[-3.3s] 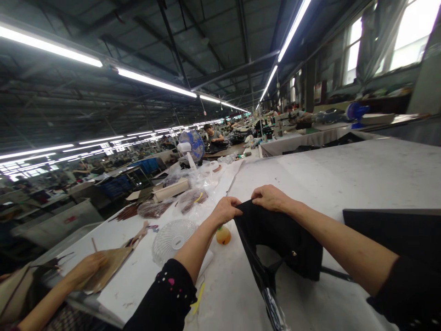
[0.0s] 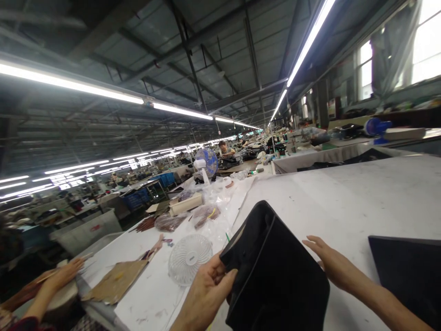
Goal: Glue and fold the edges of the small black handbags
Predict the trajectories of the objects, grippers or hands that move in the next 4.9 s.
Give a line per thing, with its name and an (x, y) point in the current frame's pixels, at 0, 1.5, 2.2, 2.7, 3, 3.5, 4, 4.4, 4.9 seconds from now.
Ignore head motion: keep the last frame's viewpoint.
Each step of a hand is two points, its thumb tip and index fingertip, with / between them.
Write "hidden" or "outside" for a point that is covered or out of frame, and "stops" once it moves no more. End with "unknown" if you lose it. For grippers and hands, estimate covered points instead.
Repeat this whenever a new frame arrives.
small black handbag: (277, 274) (287, 311) (287, 302) (288, 301) (288, 302) (287, 295) (288, 293) (287, 295) (285, 288)
left hand: (239, 269)/(244, 253) (255, 269)/(256, 270) (251, 256)/(256, 252) (254, 258)/(258, 260) (254, 259)/(258, 265) (271, 245)/(272, 254) (277, 242)/(279, 244) (280, 246)/(282, 250) (283, 232)/(283, 238)
right hand: (315, 255)/(301, 243) (261, 252)/(268, 257) (282, 246)/(287, 248) (281, 236)/(284, 239) (281, 236)/(284, 238) (290, 237)/(288, 237) (296, 230)/(296, 234) (294, 229)/(294, 231) (289, 225)/(290, 229)

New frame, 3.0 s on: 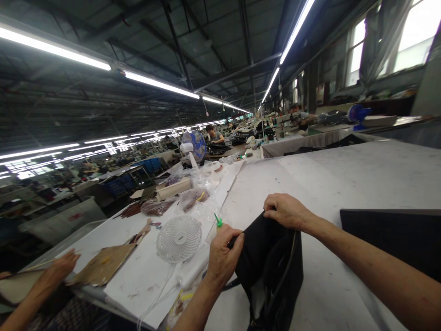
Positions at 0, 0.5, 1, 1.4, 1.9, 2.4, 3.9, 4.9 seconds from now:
small black handbag: (270, 268) (269, 263) (270, 261) (270, 263) (268, 258) (259, 261) (275, 239) (274, 238)
left hand: (241, 235)/(244, 240) (257, 222)/(257, 229) (262, 219)/(264, 221) (265, 222)/(267, 226) (268, 210)/(267, 215) (240, 211)/(238, 213) (264, 206)/(263, 207) (262, 201)/(260, 203)
right hand: (267, 213)/(269, 215) (274, 214)/(273, 214) (280, 208)/(280, 211) (278, 206)/(279, 209) (274, 203)/(275, 207) (291, 252)/(289, 220) (296, 215)/(296, 214) (283, 206)/(283, 206)

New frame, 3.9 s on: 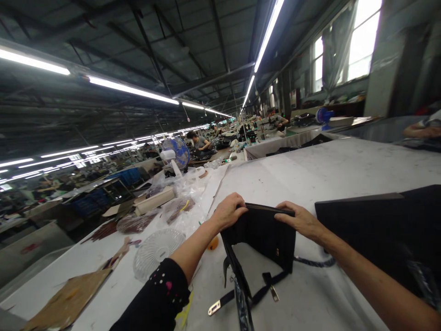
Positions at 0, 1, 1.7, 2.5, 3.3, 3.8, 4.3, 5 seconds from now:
left hand: (246, 210)/(246, 211) (244, 204)/(243, 207) (236, 205)/(236, 206) (232, 205)/(233, 208) (240, 215)/(237, 205) (235, 210)/(238, 207) (233, 211)/(240, 207) (242, 205)/(243, 208)
right hand: (276, 215)/(276, 213) (264, 207)/(265, 208) (254, 204)/(256, 206) (249, 204)/(251, 205) (256, 205)/(256, 208) (250, 207)/(250, 205) (250, 208)/(248, 205) (247, 205)/(245, 207)

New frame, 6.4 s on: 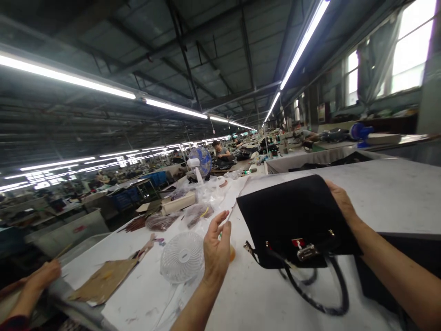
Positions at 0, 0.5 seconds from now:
small black handbag: (296, 223) (283, 240)
left hand: (232, 223)/(228, 213) (235, 254)/(231, 242)

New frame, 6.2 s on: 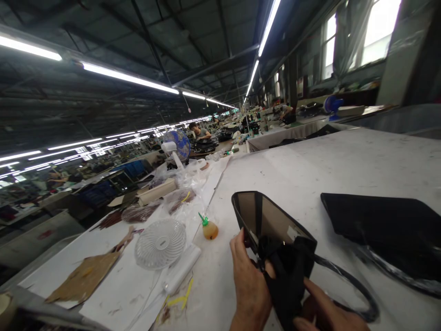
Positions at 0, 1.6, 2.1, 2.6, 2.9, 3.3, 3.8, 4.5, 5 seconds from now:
small black handbag: (277, 253) (263, 251) (269, 263) (275, 262) (274, 269) (275, 267) (276, 268) (280, 268) (283, 269)
left hand: (261, 255)/(244, 231) (240, 293)/(239, 254) (228, 275)/(234, 267) (229, 268)/(225, 231) (234, 261)/(231, 235) (237, 251)/(240, 236) (242, 248)/(244, 251) (243, 244)/(244, 250) (243, 245)/(244, 253)

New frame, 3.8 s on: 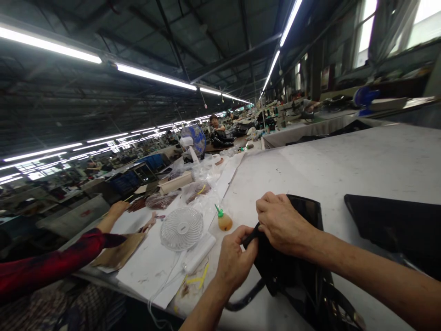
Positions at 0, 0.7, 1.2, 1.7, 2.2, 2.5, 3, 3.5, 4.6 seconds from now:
small black handbag: (292, 259) (297, 260) (300, 262) (292, 259) (293, 255) (288, 254) (297, 212) (288, 221) (301, 256)
left hand: (258, 238)/(260, 240) (259, 234)/(260, 240) (260, 235)/(260, 242) (267, 222)/(263, 228) (267, 218)/(268, 224) (268, 218)/(274, 221) (278, 198)/(274, 210) (260, 205)/(257, 215) (265, 205)/(267, 211)
right hand: (259, 226)/(264, 233) (282, 213)/(286, 216) (277, 210)/(283, 213) (274, 208)/(281, 212) (288, 203)/(287, 206) (288, 201)/(288, 205) (288, 202)/(277, 196) (285, 209)/(272, 188) (287, 206)/(275, 192)

